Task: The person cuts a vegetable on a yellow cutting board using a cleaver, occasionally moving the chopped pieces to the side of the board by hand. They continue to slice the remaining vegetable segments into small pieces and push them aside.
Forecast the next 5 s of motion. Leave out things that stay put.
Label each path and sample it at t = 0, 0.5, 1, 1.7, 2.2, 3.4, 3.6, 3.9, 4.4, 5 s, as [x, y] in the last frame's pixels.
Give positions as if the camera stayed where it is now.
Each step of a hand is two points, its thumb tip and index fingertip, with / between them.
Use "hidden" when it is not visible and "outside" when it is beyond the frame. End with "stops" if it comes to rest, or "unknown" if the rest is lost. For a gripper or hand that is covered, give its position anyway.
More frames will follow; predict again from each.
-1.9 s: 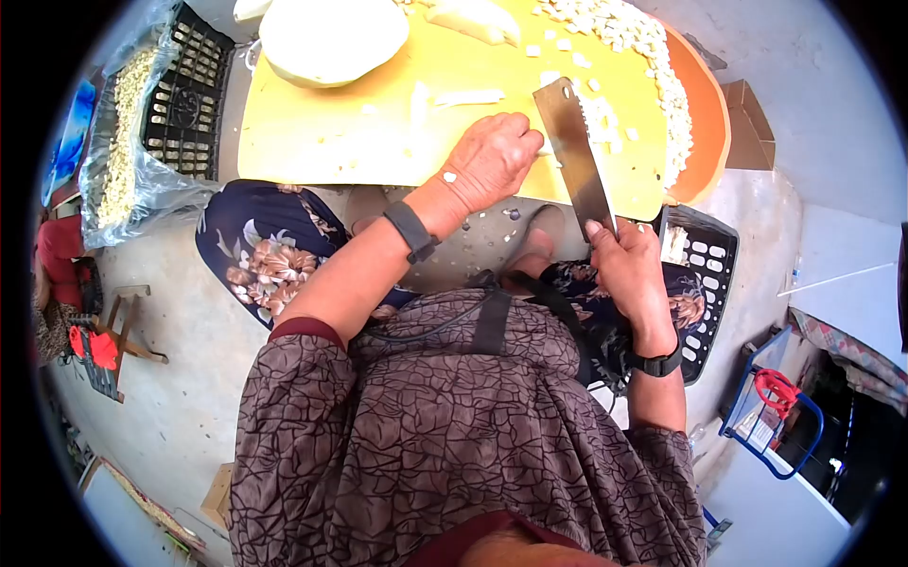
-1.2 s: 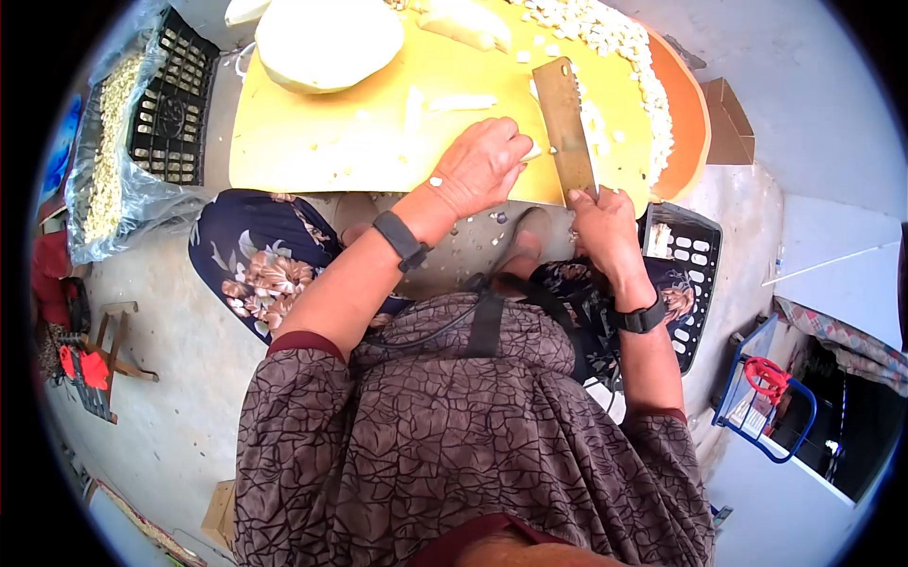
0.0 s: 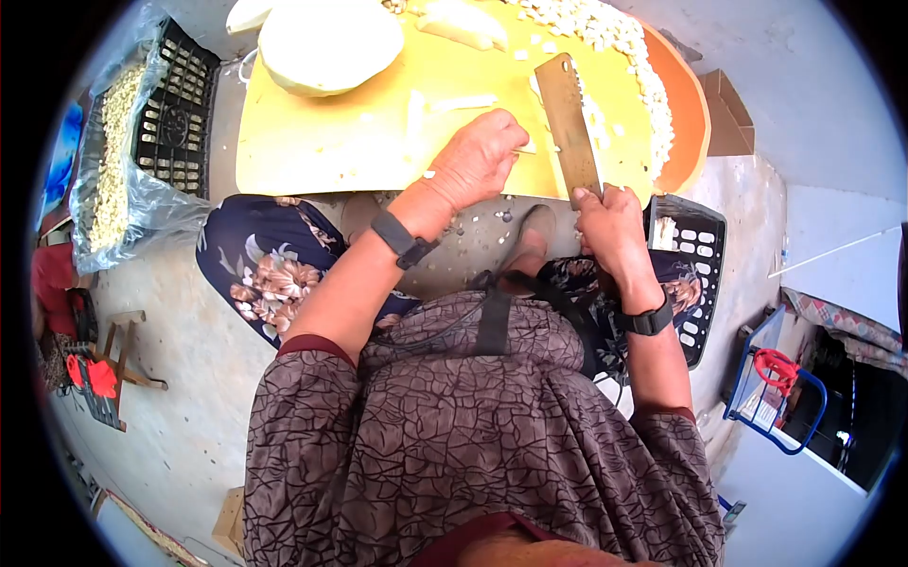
steel cleaver: [569, 125] [547, 148] [560, 122] [568, 137] [546, 140] [539, 136] [534, 139] [541, 116] [526, 136] [525, 134]
long pale vegetable strip: [463, 102] [463, 102] [463, 102] [523, 142] [520, 136] [509, 131] [506, 135] [507, 134] [501, 136] [499, 131]
left hand: [515, 157]/[520, 148] [511, 149]/[513, 147] [500, 141]/[510, 133] [509, 153]/[518, 141] [502, 148]/[510, 140] [491, 146]/[501, 140] [495, 146]/[504, 142] [499, 145]/[501, 136] [486, 144]/[494, 141] [484, 141]/[485, 136]
right hand: [577, 193]/[580, 211] [562, 217]/[567, 231] [568, 186]/[572, 209] [581, 208]/[584, 215] [570, 209]/[573, 217] [566, 206]/[574, 219] [558, 208]/[568, 219] [559, 182]/[566, 197] [553, 203]/[564, 214] [558, 202]/[565, 212]

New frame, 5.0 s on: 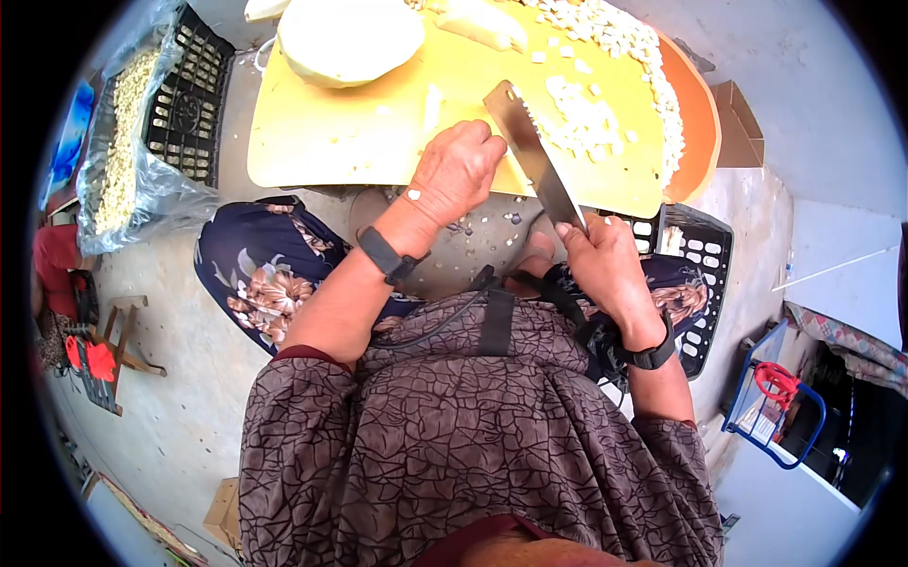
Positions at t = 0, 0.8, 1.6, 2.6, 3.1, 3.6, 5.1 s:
steel cleaver: [533, 153] [525, 162] [547, 157] [534, 154] [529, 156] [500, 135] [517, 123]
thick pale vegetable strip: [431, 106] hidden [489, 146] [494, 150] [492, 148] [496, 154] [490, 140]
left hand: [490, 158]/[491, 154] [444, 116]/[435, 96] [472, 145]/[485, 135] [478, 155]/[488, 150] [478, 156]/[485, 151] [478, 156]/[488, 150] [476, 137]/[483, 126]
right hand: [563, 228]/[571, 236] [557, 229]/[565, 252] [573, 232]/[572, 230] [573, 228]/[572, 225] [575, 226]/[579, 227] [540, 199]/[555, 209] [548, 197]/[558, 210]

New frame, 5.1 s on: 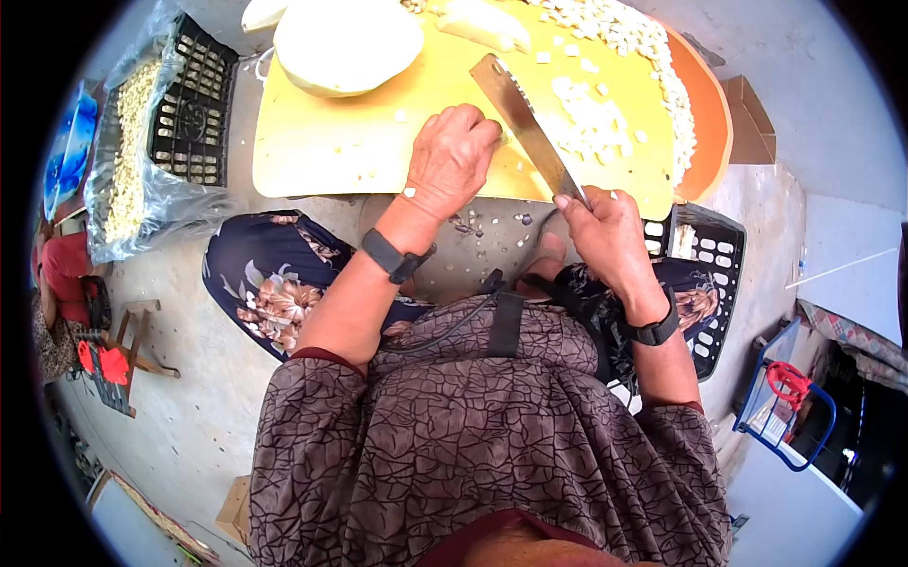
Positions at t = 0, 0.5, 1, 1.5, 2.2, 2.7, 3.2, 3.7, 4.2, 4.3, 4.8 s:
steel cleaver: [526, 126] [519, 120] [509, 119] [515, 131] [506, 108] [494, 129] [505, 111] [474, 132] [505, 107] [524, 86] [573, 78]
thick pale vegetable strip: [499, 143] [501, 144] [502, 146] [500, 150] [499, 150] [496, 155] [495, 146] [493, 145] [491, 144] [479, 110] [525, 128]
left hand: [485, 141]/[492, 129] [491, 144]/[496, 133] [492, 143]/[486, 134] [485, 152]/[491, 146] [481, 151]/[494, 145] [481, 153]/[488, 149] [474, 152]/[480, 146] [479, 157]/[483, 151] [480, 133]/[488, 128] [471, 103]/[484, 96] [513, 102]/[549, 101]
right hand: [559, 200]/[569, 213] [552, 191]/[562, 204] [547, 188]/[560, 203] [553, 200]/[568, 215] [540, 172]/[553, 184] [535, 198]/[548, 210] [546, 182]/[558, 196] [527, 194]/[537, 199] [547, 179]/[559, 189] [556, 173]/[561, 186] [583, 162]/[578, 191]

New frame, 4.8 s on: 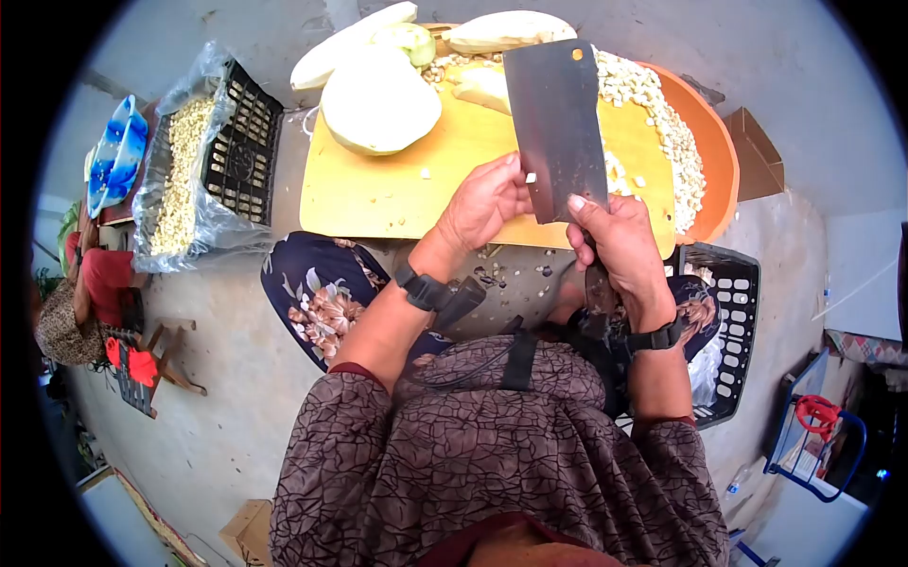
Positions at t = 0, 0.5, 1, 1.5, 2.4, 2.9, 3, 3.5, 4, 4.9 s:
steel cleaver: [556, 130] [542, 148] [574, 164] [540, 184] [529, 185] [542, 163] [535, 177] [574, 155] [578, 156] [565, 166]
thick pale vegetable strip: [526, 176] [445, 120] [528, 188] [527, 202] [523, 204] hidden hidden hidden hidden hidden
pale vegetable slice: [481, 95] [481, 95] [481, 95] [481, 95] [481, 95] [481, 95] [481, 95] [481, 95] [504, 105] [527, 181]
left hand: [515, 154]/[545, 153] [446, 128]/[451, 117] [518, 194]/[526, 180] [521, 206]/[518, 203] [513, 207]/[516, 206] [498, 171]/[503, 164] [472, 148]/[476, 139] [494, 109]/[512, 96] [498, 103]/[504, 106] [517, 196]/[537, 185]
right hand: [569, 197]/[567, 221] [560, 214]/[568, 238] [585, 219]/[585, 238] [566, 247]/[576, 256] [559, 243]/[572, 254] [567, 228]/[577, 241] [565, 242]/[577, 257] [594, 211]/[603, 225] [598, 211]/[602, 223] [590, 218]/[601, 226]

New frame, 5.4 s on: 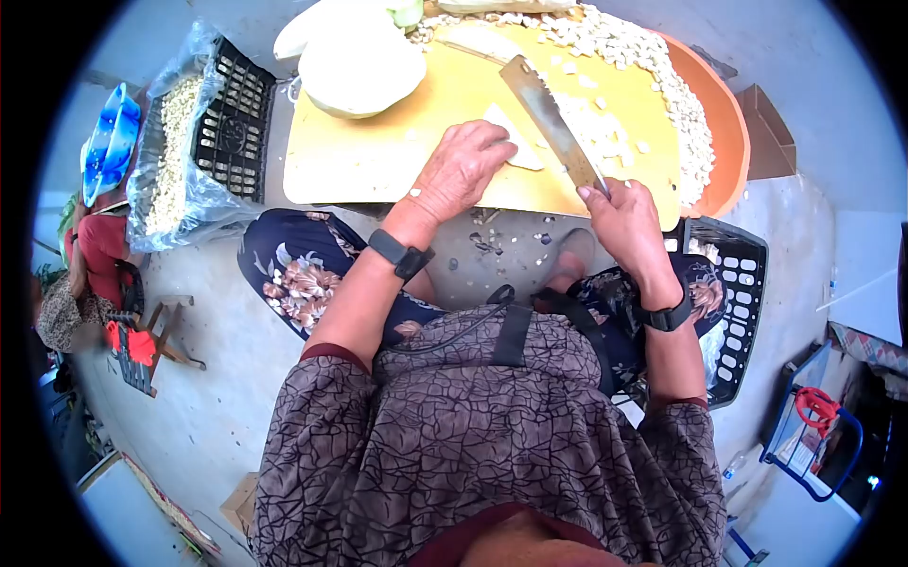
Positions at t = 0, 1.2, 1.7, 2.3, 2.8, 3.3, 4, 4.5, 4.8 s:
steel cleaver: [552, 122] [523, 135] [513, 127] [508, 122] [505, 114] [510, 132] [486, 113] [534, 83] [545, 119]
right hand: [582, 190]/[590, 200] [557, 199]/[574, 210] [550, 191]/[563, 200] [552, 186]/[562, 189] [540, 178]/[555, 187] [545, 194]/[565, 200] [520, 176]/[542, 182] [551, 158]/[559, 167] [567, 190]/[581, 202]

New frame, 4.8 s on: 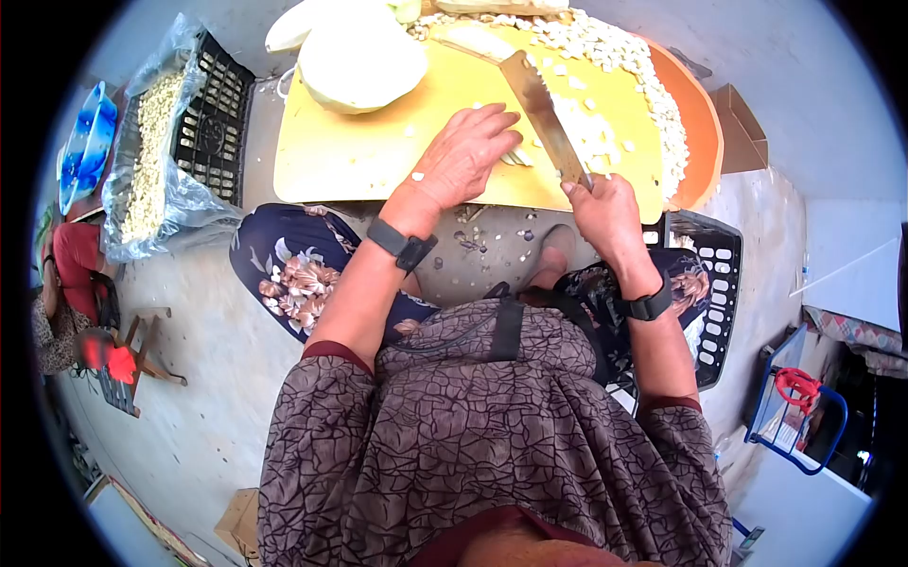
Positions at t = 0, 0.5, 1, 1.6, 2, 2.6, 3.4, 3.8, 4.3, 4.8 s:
steel cleaver: [543, 118] [532, 154] [579, 110] [545, 132] [535, 137] [539, 114] [531, 110] [527, 140] [532, 114] [505, 137]
left hand: [495, 148]/[512, 138] [497, 173]/[501, 150] [514, 164]/[521, 142] [508, 167]/[515, 154] [504, 168]/[516, 154] [503, 166]/[510, 155] [501, 166]/[504, 154] [494, 170]/[502, 160] [496, 172]/[503, 160] [492, 176]/[499, 166]
right hand: [565, 186]/[576, 198] [562, 213]/[575, 220] [597, 166]/[611, 178] [568, 194]/[579, 204] [561, 197]/[576, 213] [563, 176]/[574, 189] [556, 173]/[568, 188] [560, 202]/[576, 214] [558, 178]/[572, 195] [541, 194]/[554, 206]

